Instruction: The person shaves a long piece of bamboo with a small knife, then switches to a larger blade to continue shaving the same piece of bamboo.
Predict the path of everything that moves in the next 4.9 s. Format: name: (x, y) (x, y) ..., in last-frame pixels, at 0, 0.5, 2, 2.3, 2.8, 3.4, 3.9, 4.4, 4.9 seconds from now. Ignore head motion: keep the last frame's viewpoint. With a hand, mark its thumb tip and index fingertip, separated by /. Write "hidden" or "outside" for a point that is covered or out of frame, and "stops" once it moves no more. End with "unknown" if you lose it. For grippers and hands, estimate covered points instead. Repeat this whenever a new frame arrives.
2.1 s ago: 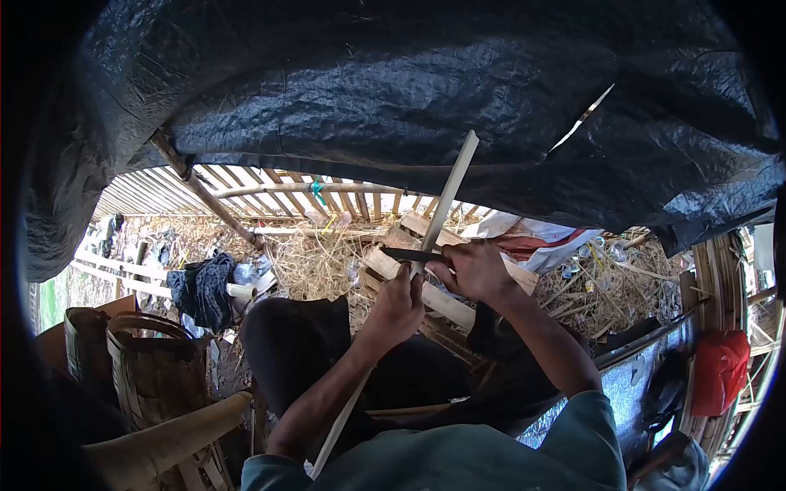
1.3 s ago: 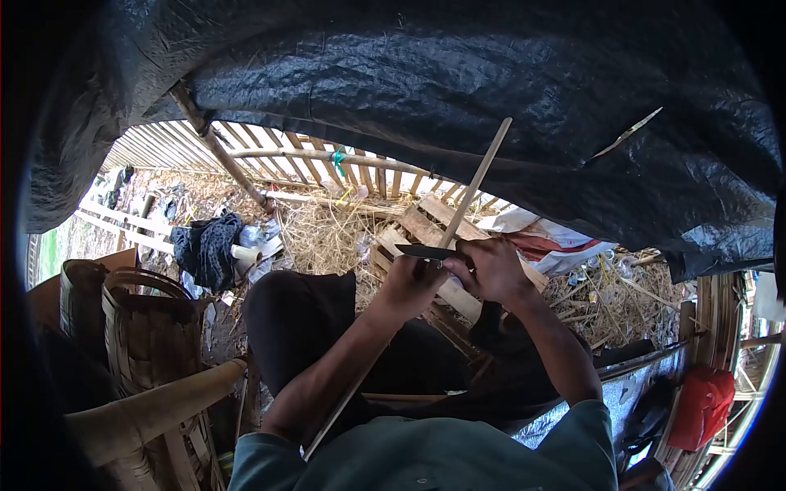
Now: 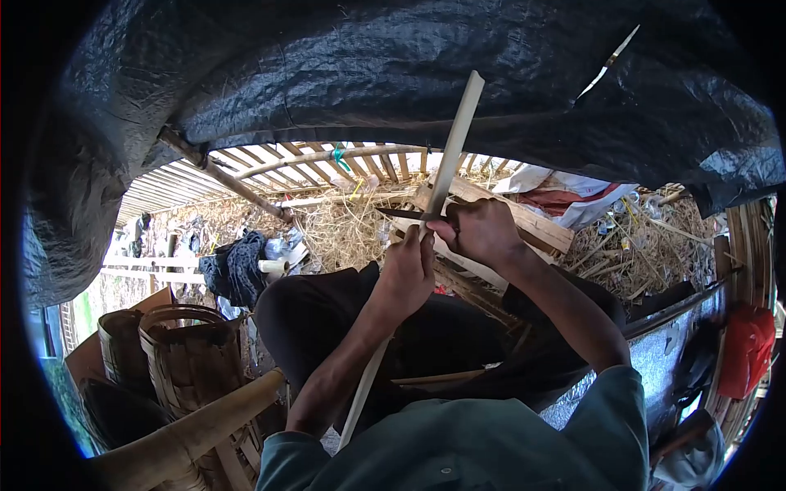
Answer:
long bamboo strip: (422, 231) (421, 230) (438, 237) (425, 234) (429, 228) (426, 238) (402, 264) (394, 225) (408, 222)
small knife with purple handle: (414, 215) (463, 131) (438, 153) (414, 210) (410, 232) (408, 244) (397, 244) (383, 262) (386, 262)
left hand: (429, 240)/(428, 239) (426, 236)/(426, 244) (445, 245)/(438, 254) (432, 239)/(428, 252) (435, 238)/(443, 260) (432, 268)/(434, 262) (397, 322)/(401, 336) (389, 269)/(394, 278) (400, 267)/(405, 277)
right hand: (425, 228)/(454, 223) (487, 149)/(499, 173) (449, 167)/(476, 185) (435, 224)/(467, 226) (432, 242)/(462, 239) (429, 254)/(455, 248) (416, 253)/(444, 250) (405, 273)/(428, 262) (405, 270)/(432, 260)

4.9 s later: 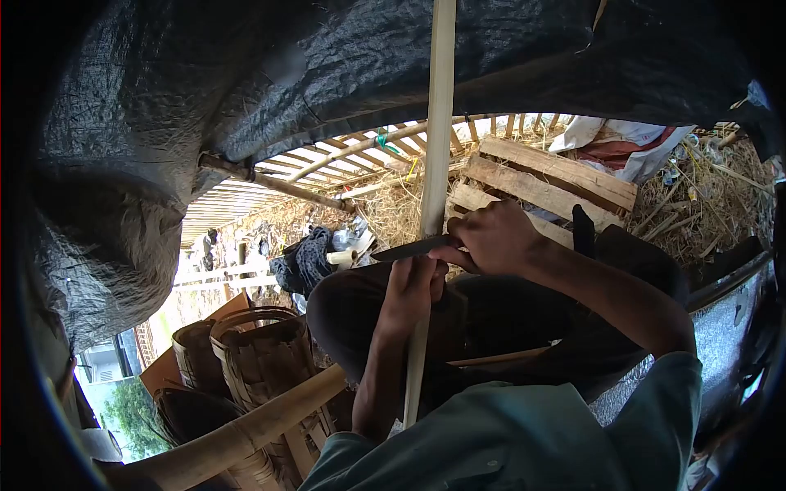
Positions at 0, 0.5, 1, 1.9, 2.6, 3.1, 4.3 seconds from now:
small knife with purple handle: (416, 248) (411, 232) (423, 233) (417, 261) (414, 244) (419, 266) (426, 235)
left hand: (432, 252)/(440, 262) (429, 241)/(450, 248) (438, 249)/(440, 266) (439, 257)/(446, 271) (442, 256)/(442, 258) (443, 259)/(440, 259) (429, 262)/(442, 285)
right hand: (436, 255)/(469, 240) (427, 241)/(466, 222) (440, 243)/(472, 222) (437, 269)/(467, 245) (434, 255)/(467, 230) (437, 273)/(469, 246) (444, 244)/(477, 225)

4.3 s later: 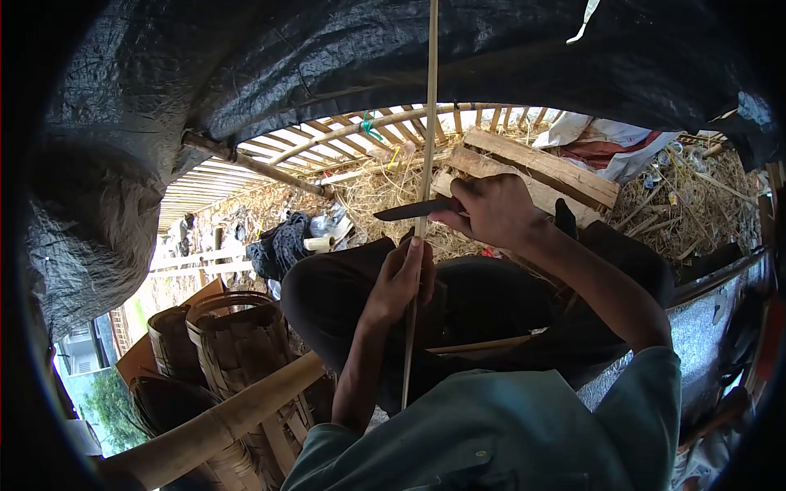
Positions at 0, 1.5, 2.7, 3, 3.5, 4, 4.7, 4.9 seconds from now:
long bamboo strip: (426, 188) (424, 200) (423, 199) (441, 210) (431, 192) (449, 191) (452, 206) (453, 202)
small knife with purple handle: (418, 210) (425, 177) (407, 237) (467, 79) (440, 164) (466, 216) (447, 228) (462, 200)
left hand: (419, 237)/(431, 262) (406, 232)/(426, 260) (401, 229)/(426, 254) (421, 247)/(438, 272) (411, 232)/(430, 260) (425, 242)/(440, 274) (430, 240)/(446, 272) (431, 240)/(448, 270)
right hand: (436, 219)/(468, 203) (443, 190)/(470, 171) (435, 245)/(454, 223) (485, 106)/(514, 111) (467, 176)/(481, 159) (483, 214)/(493, 182) (466, 233)/(484, 213) (472, 212)/(490, 198)

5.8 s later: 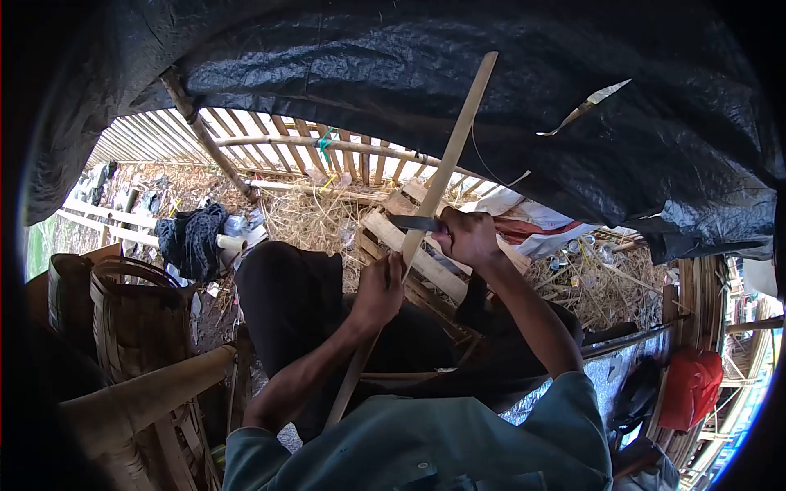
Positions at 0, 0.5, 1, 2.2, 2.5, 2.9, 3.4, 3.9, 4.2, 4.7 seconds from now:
long bamboo strip: (415, 237) (414, 236) (421, 235) (432, 235) (440, 237) (444, 240) (460, 248) (467, 248) (471, 252) (495, 272)
small knife with purple handle: (419, 223) (436, 190) (409, 229) (457, 176) (482, 140) (498, 128) (536, 127) (540, 122) (551, 131) (613, 122)
left hand: (396, 257)/(401, 280) (392, 254)/(399, 284) (397, 258)/(402, 287) (406, 265)/(407, 295) (411, 270)/(412, 299) (418, 272)/(416, 302) (434, 300)/(424, 309) (433, 291)/(425, 321) (441, 303)/(426, 319) (440, 326)/(435, 340)
right hand: (426, 233)/(444, 226) (446, 210)/(460, 209) (432, 229)/(445, 224) (470, 193)/(483, 187) (491, 166)/(503, 168) (504, 149)/(516, 155) (541, 143)/(549, 147) (545, 136)/(554, 140) (558, 147)/(563, 148) (620, 131)/(618, 145)

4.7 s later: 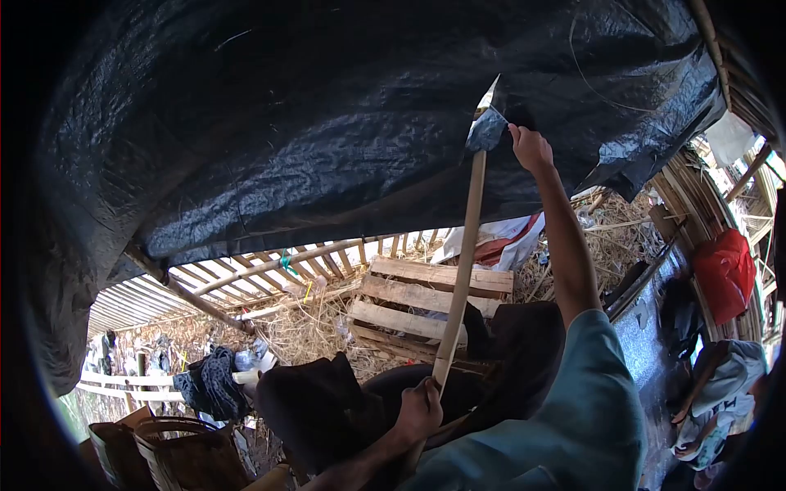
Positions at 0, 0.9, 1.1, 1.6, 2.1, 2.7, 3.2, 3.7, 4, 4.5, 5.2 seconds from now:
long bamboo strip: (456, 314) (376, 306) (364, 293) (379, 281) (388, 282) (392, 278) (384, 284) (386, 291) (389, 287) (387, 299) (391, 298)
small knife with purple handle: (502, 118) (425, 207) (401, 220) (377, 283) (411, 219) (382, 298) (379, 288) (380, 319) (378, 299) (402, 208) (409, 202)
left hand: (430, 380)/(433, 391) (364, 327)/(379, 355) (358, 307)/(367, 345) (386, 318)/(379, 334) (386, 322)/(387, 339) (374, 313)/(390, 341) (369, 313)/(383, 342) (373, 308)/(387, 337) (372, 308)/(388, 337) (378, 320)/(391, 350) (377, 325)/(388, 354)
right hand: (511, 123)/(518, 135) (438, 230)/(442, 229) (425, 244)/(425, 240) (399, 297)/(406, 285) (430, 236)/(432, 239) (405, 307)/(415, 299) (395, 298)/(410, 283) (402, 321)/(417, 303) (400, 307)/(413, 293) (417, 227)/(429, 229) (419, 226)/(428, 229)

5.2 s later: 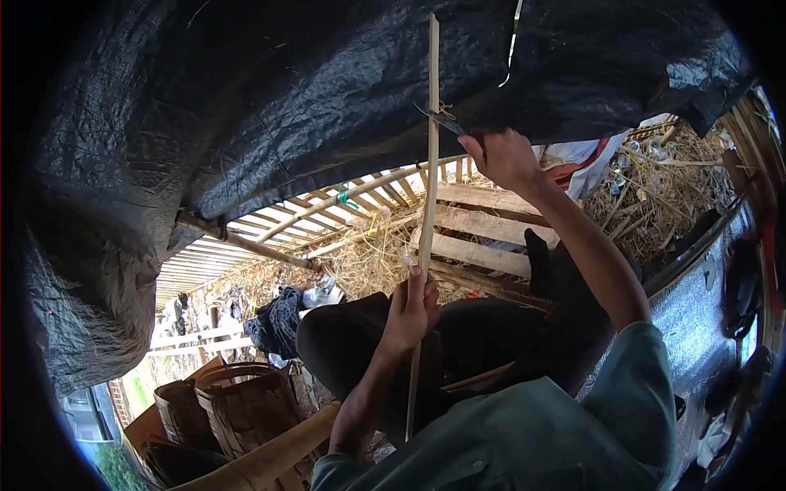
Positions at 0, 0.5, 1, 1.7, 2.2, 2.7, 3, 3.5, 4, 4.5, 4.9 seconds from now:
long bamboo strip: (427, 233) (441, 232) (440, 232) (430, 236) (433, 230) (426, 203) (436, 189) (433, 207) (430, 214) (459, 202) (441, 199)
small knife with purple handle: (446, 123) (457, 113) (434, 179) (427, 231) (430, 251) (434, 197) (455, 150) (425, 184) (426, 195) (481, 186) (457, 179)
left hand: (410, 265)/(424, 297) (426, 268)/(432, 303) (422, 273)/(430, 307) (436, 274)/(430, 290) (445, 270)/(433, 280) (433, 270)/(429, 279) (435, 221)/(434, 238) (436, 225)/(435, 240) (433, 221)/(433, 221) (438, 215)/(465, 238) (426, 219)/(443, 226)
right hand: (459, 149)/(472, 152) (473, 129)/(486, 138) (456, 183)/(465, 171) (453, 237)/(461, 221) (448, 260)/(464, 242) (459, 208)/(469, 191) (476, 170)/(479, 172) (443, 202)/(451, 199) (447, 216)/(463, 208) (476, 203)/(496, 204) (461, 197)/(475, 193)

